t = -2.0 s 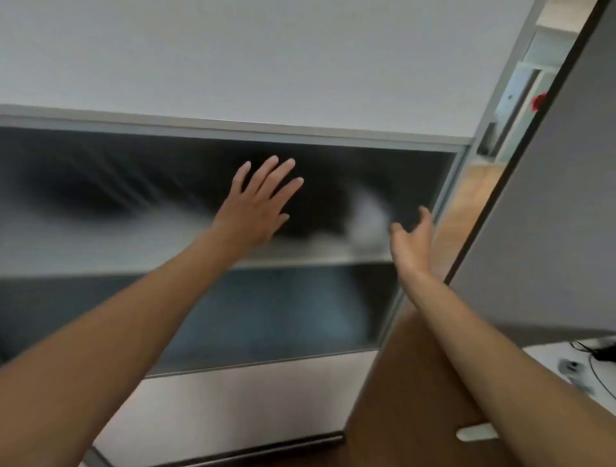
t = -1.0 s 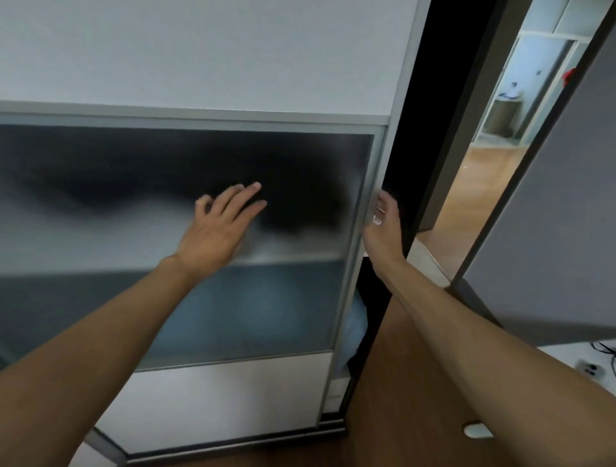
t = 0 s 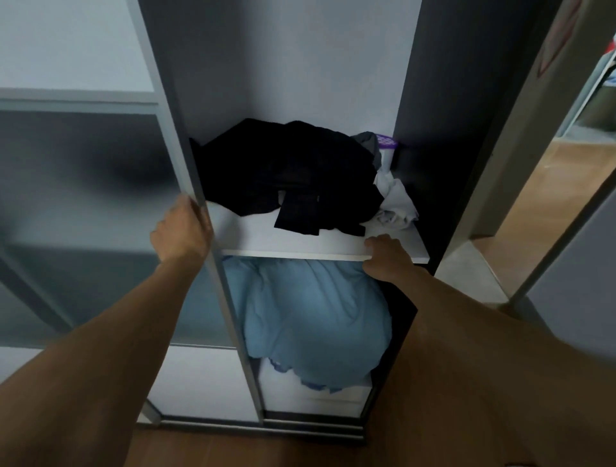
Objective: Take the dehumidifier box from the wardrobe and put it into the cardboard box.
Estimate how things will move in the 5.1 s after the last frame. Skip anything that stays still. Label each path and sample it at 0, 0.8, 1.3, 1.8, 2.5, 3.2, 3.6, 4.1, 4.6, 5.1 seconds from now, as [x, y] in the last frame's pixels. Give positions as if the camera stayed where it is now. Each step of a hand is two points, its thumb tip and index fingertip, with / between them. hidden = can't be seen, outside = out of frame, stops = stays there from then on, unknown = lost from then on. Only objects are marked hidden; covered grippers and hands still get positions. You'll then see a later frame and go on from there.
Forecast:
sliding wardrobe door with frosted glass: [101, 212] [121, 259] [121, 259] [121, 259] [121, 259] [121, 259] [121, 259] hidden hidden hidden
dehumidifier box with purple lid: [385, 150] [385, 150] [381, 145] [380, 140] [351, 145] outside hidden hidden hidden outside
left hand: [202, 208]/[192, 216] [333, 172]/[345, 166] [366, 124]/[365, 129] [360, 125]/[363, 132] [331, 116]/[337, 129] outside unknown
right hand: [366, 264]/[367, 244] [389, 182]/[383, 178] [390, 135]/[384, 144] [389, 140]/[386, 147] [376, 128]/[365, 134] outside unknown

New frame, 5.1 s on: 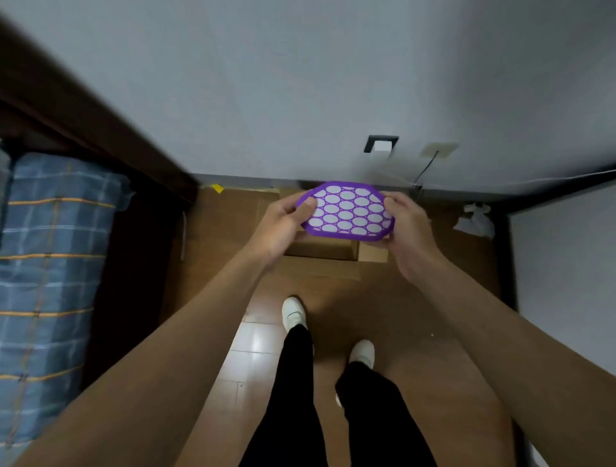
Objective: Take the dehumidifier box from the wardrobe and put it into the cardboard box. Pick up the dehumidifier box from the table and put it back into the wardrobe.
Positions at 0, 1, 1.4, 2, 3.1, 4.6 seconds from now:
dehumidifier box with purple lid: [346, 211] [321, 239] [321, 242] [319, 243] [319, 243] hidden
left hand: [318, 199]/[318, 196] [313, 227]/[313, 233] [313, 232]/[312, 236] [301, 205]/[305, 200] outside outside
right hand: [385, 198]/[376, 197] [329, 229]/[331, 234] [329, 232]/[330, 237] [336, 192]/[331, 190] outside outside

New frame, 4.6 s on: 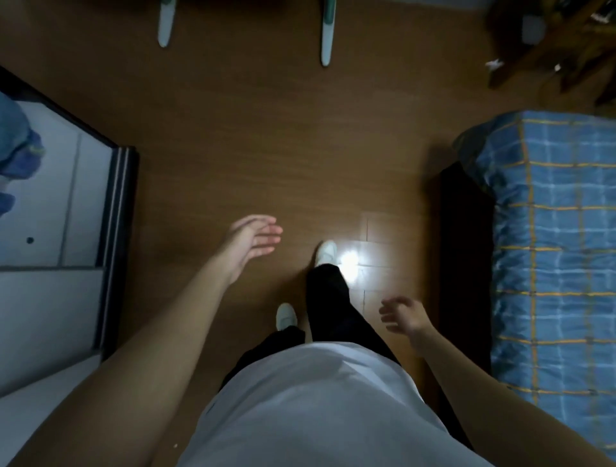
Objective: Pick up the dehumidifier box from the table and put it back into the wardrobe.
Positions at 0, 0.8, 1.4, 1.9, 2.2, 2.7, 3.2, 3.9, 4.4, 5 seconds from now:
left hand: [266, 223]/[276, 224] [226, 78]/[231, 88] outside outside outside outside outside outside unknown
right hand: [387, 301]/[382, 306] outside outside outside outside outside outside outside unknown

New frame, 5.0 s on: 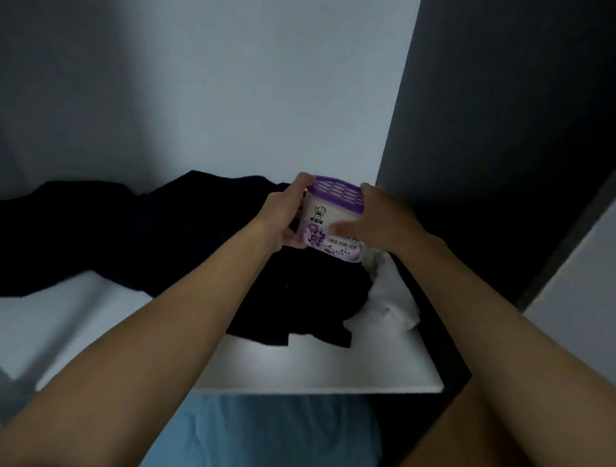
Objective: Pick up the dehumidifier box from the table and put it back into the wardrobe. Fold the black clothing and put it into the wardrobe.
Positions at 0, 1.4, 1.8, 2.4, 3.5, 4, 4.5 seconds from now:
dehumidifier box with purple lid: [334, 219] [348, 203] [349, 202] [365, 198] stops
black trousers with white lining: [202, 221] [202, 221] [202, 221] [202, 221] [202, 221] [202, 221] [219, 213]
left hand: [316, 179]/[318, 206] [332, 223]/[337, 230] [330, 214]/[331, 220] [257, 205]/[275, 196] outside outside outside
right hand: [326, 231]/[353, 204] [342, 211]/[365, 192] [346, 209]/[363, 197] [301, 202]/[301, 198] [78, 281]/[87, 257] [60, 272]/[41, 237] [62, 210]/[79, 214]

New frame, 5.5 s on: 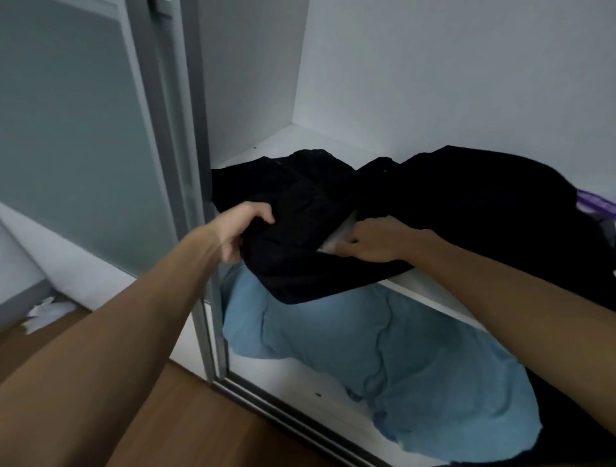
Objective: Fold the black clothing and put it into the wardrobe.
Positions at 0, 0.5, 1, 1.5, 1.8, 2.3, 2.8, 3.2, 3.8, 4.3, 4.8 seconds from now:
black garment: [294, 221] [298, 256] [320, 274] [309, 276] [299, 366] outside [162, 420] [207, 458] [250, 421] [285, 460] [306, 423]
left hand: [279, 226]/[284, 229] [270, 247]/[275, 255] [314, 316]/[329, 267] [261, 431]/[291, 370] [134, 426]/[189, 430] outside outside outside outside outside outside
right hand: [326, 245]/[362, 260] [310, 440]/[349, 461] [378, 365]/[382, 337] [337, 412]/[328, 351] outside outside outside outside outside outside outside

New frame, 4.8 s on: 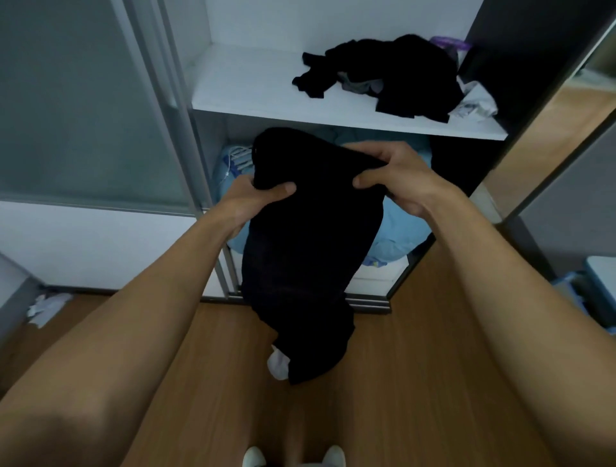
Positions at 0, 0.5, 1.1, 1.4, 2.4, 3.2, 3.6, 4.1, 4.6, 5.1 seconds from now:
black garment: [308, 221] [313, 244] [315, 279] [309, 269] [317, 283] [311, 263] [314, 266] [310, 285] [303, 286] [298, 295]
left hand: [298, 189]/[289, 181] [287, 221]/[285, 224] [283, 215]/[291, 225] [286, 183]/[294, 198] [294, 224]/[302, 227] [280, 194]/[278, 213] [276, 219]/[285, 220] [278, 219]/[288, 220] [277, 220]/[275, 199] [282, 248]/[291, 222]
right hand: [355, 183]/[340, 146] [350, 178]/[346, 183] [354, 209]/[346, 219] [354, 221]/[340, 223] [367, 216]/[354, 219] [355, 230]/[359, 230] [361, 233]/[355, 216] [356, 252]/[348, 227] [342, 247]/[336, 235] [332, 252]/[325, 245]

